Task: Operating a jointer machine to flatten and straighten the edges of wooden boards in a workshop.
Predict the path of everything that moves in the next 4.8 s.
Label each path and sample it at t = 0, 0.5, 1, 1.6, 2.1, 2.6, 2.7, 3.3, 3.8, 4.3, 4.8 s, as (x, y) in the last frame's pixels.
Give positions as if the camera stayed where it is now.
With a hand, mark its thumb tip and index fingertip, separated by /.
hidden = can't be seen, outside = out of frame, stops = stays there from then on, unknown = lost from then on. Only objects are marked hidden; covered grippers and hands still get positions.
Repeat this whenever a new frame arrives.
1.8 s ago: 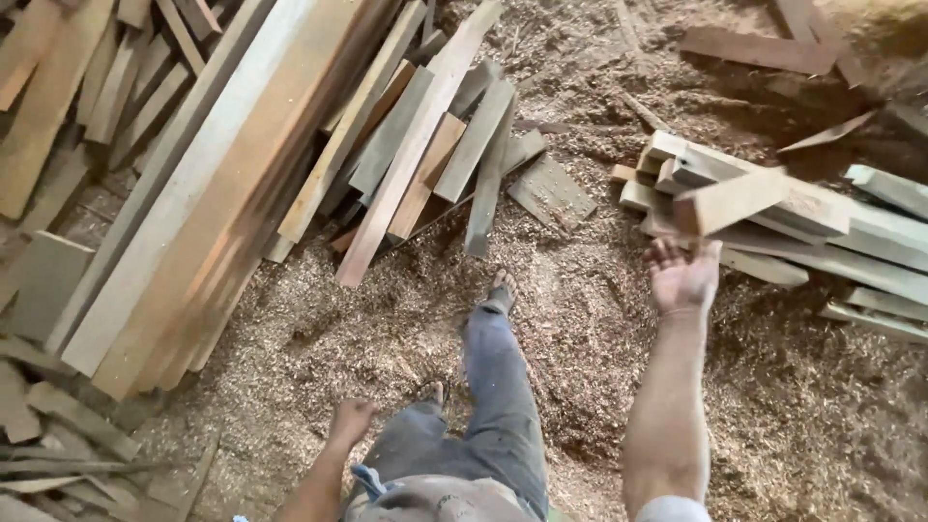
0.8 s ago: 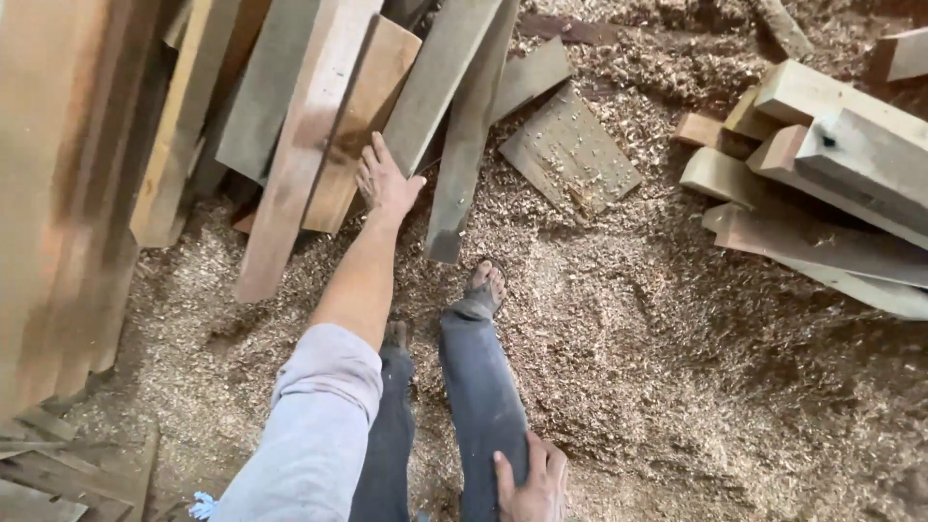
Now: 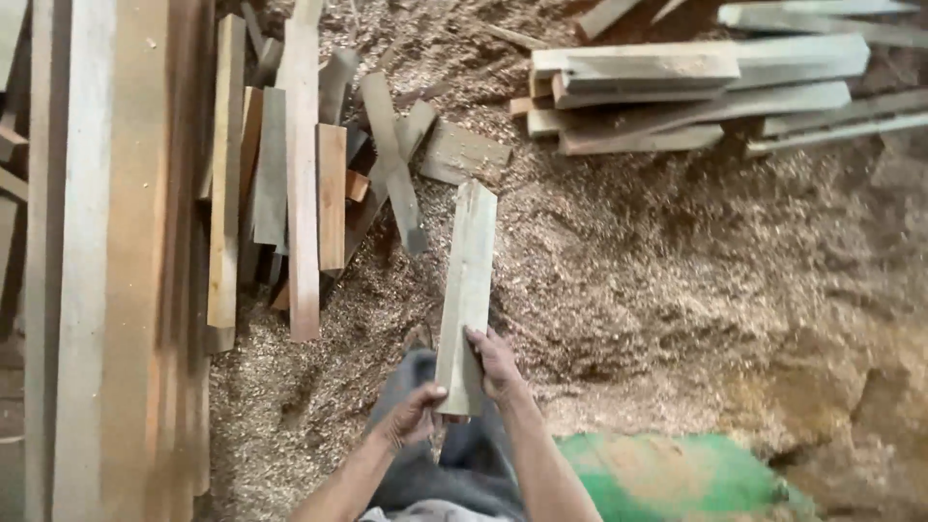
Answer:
pale grey wooden board: (467, 297) (534, 437) outside outside outside outside outside outside outside outside outside
left hand: (447, 382)/(459, 375) (576, 456)/(563, 412) outside outside outside outside outside/(533, 517) outside outside/(622, 502) outside/(686, 520) outside/(656, 506)
right hand: (471, 324)/(473, 318) (550, 492)/(545, 464) outside outside outside outside outside outside outside outside outside

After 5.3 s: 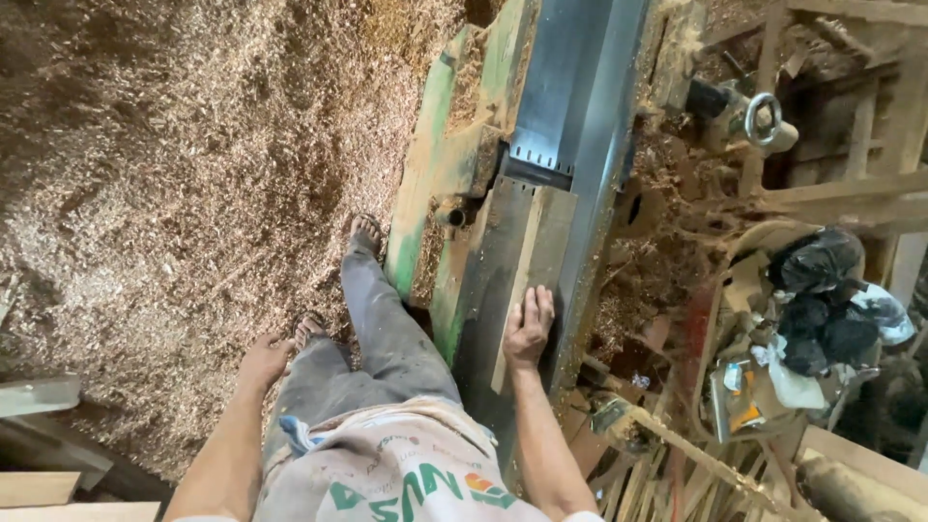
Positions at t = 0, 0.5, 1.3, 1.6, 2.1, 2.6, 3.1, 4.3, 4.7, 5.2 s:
pale grey wooden board: (532, 287) (555, 186) (585, 28) outside (440, 150) (387, 273) (398, 320) (531, 320) (536, 311) (541, 268)
left hand: (298, 339)/(281, 334) (310, 333)/(295, 330) (321, 242)/(301, 243) (309, 247)/(290, 252) (403, 220)/(398, 167) (373, 321)/(395, 301) (383, 348)/(399, 332) (411, 336)/(398, 322) (296, 342)/(283, 343) (300, 322)/(284, 317)
right hand: (517, 300)/(528, 284) (539, 205)/(550, 189) (571, 47)/(583, 26) (554, 7)/outside (471, 152)/(424, 148) (413, 279)/(381, 250) (364, 362)/(389, 294) (498, 378)/(526, 371) (515, 339)/(523, 324) (522, 294)/(530, 279)

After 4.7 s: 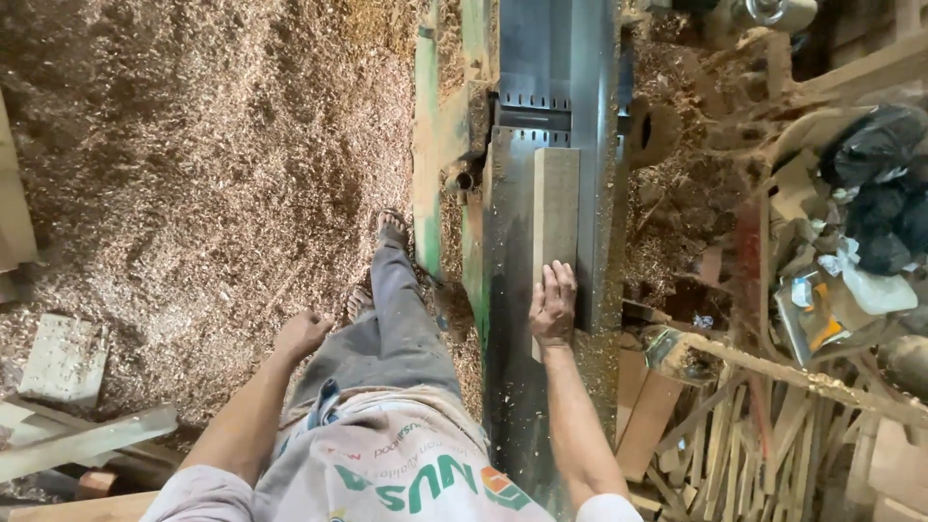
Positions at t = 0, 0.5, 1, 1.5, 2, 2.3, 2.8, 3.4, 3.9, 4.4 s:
pale grey wooden board: (555, 249) (552, 206) (549, 147) (544, 68) outside outside outside (379, 180) (480, 228) (573, 250)
left hand: (338, 328)/(328, 332) (337, 308)/(324, 308) (337, 283)/(321, 283) (338, 249)/(324, 255) (341, 207)/(325, 212) (338, 213)/(322, 223) (351, 178)/(340, 187) (383, 185)/(372, 185) (487, 243)/(477, 239) (586, 252)/(562, 245)
right hand: (540, 282)/(545, 266) (538, 236)/(542, 219) (535, 179)/(539, 162) (534, 105)/(537, 85) (535, 23)/(538, 1) outside outside (440, 273)/(463, 217) (492, 330)/(531, 310) (559, 355)/(587, 342)

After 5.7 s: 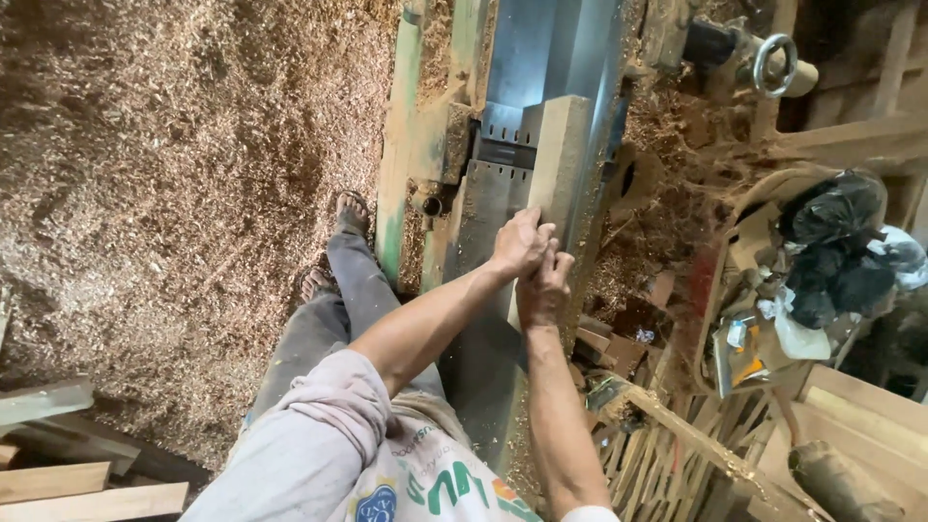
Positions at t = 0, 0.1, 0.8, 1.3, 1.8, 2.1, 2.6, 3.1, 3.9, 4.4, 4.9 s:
pale grey wooden board: (550, 207) (554, 183) (557, 15) (532, 114) (516, 295) (510, 262) (517, 149) (547, 17) outside (103, 370) outside
left hand: (554, 229)/(541, 217) (550, 226)/(542, 215) (308, 228)/(305, 223) (301, 258)/(294, 257) (298, 283)/(286, 277) (285, 306)/(276, 302) (261, 299)/(251, 298) (261, 255)/(246, 259) (254, 283)/(245, 285) (46, 378)/(91, 346) outside
right hand: (533, 262)/(553, 236) (535, 238)/(558, 211) (566, 62)/(588, 27) (537, 177)/(559, 146) (510, 331)/(533, 312) (513, 292)/(538, 269) (529, 199)/(552, 170) (558, 85)/(579, 52) outside (215, 330)/(195, 351) outside/(145, 513)

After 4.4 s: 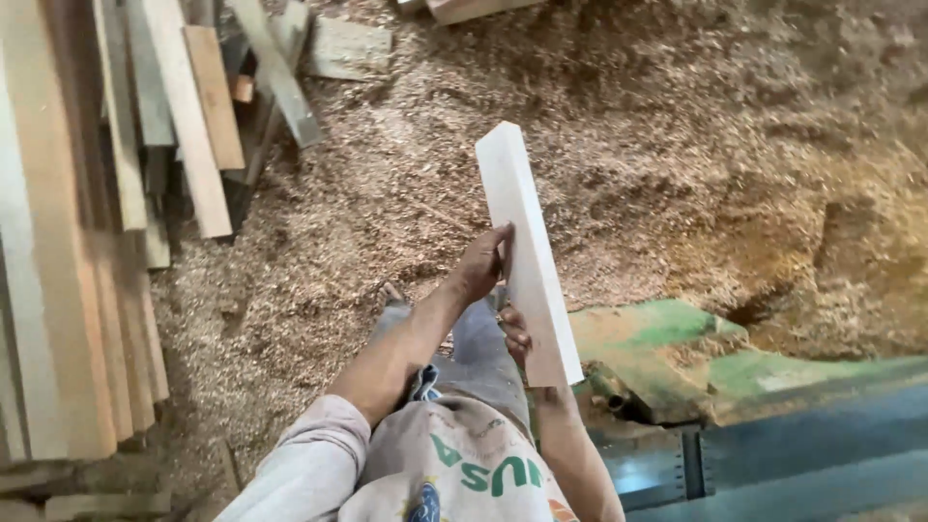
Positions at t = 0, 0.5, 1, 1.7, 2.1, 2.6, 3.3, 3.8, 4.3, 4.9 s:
pale grey wooden board: (529, 257) (290, 245) (231, 267) (301, 34) outside outside outside outside hidden hidden
weathered dark-streaked wooden board: (273, 65) (273, 65) (273, 65) (273, 65) (273, 65) (273, 65) (263, 51) (252, 43) (368, 189) (418, 242)
left hand: (511, 221)/(523, 233) (285, 243)/(276, 234) (210, 269)/(222, 258) (248, 298)/(248, 313) (195, 80)/(201, 90) (233, 106)/(230, 112) (267, 58)/(253, 66) (190, 35)/(235, 38) (258, 164)/(286, 178) (414, 234)/(408, 209)
right hand: (556, 310)/(528, 296) (368, 299)/(368, 286) (279, 305)/(294, 299) (313, 62)/(325, 79) outside (330, 147)/(343, 137) (359, 149)/(374, 133) (304, 80)/(296, 98) (325, 177)/(341, 181) (351, 289)/(402, 273)

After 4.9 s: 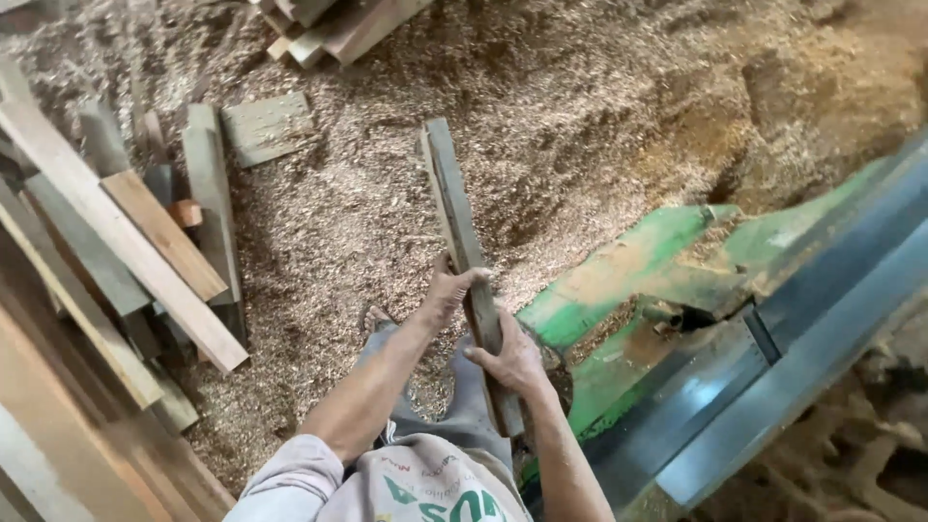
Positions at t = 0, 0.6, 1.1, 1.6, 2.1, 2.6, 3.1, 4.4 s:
weathered dark-streaked wooden board: (470, 276) (627, 356) (669, 451) (695, 453) (704, 439) (699, 444) (704, 438) (811, 319)
left hand: (497, 273)/(469, 254) (653, 401)/(698, 399) (685, 485)/(713, 501) (538, 367)/(549, 354) (435, 364)/(423, 346) (500, 348)/(490, 329) (472, 352)/(458, 336) (599, 277)/(582, 264)
right hand: (467, 349)/(494, 311) (678, 475)/(746, 452) (637, 513)/outside (655, 489)/(699, 510) (686, 453)/(711, 453) (688, 450)/(712, 449) (693, 443)/(716, 441) (820, 310)/(840, 305)

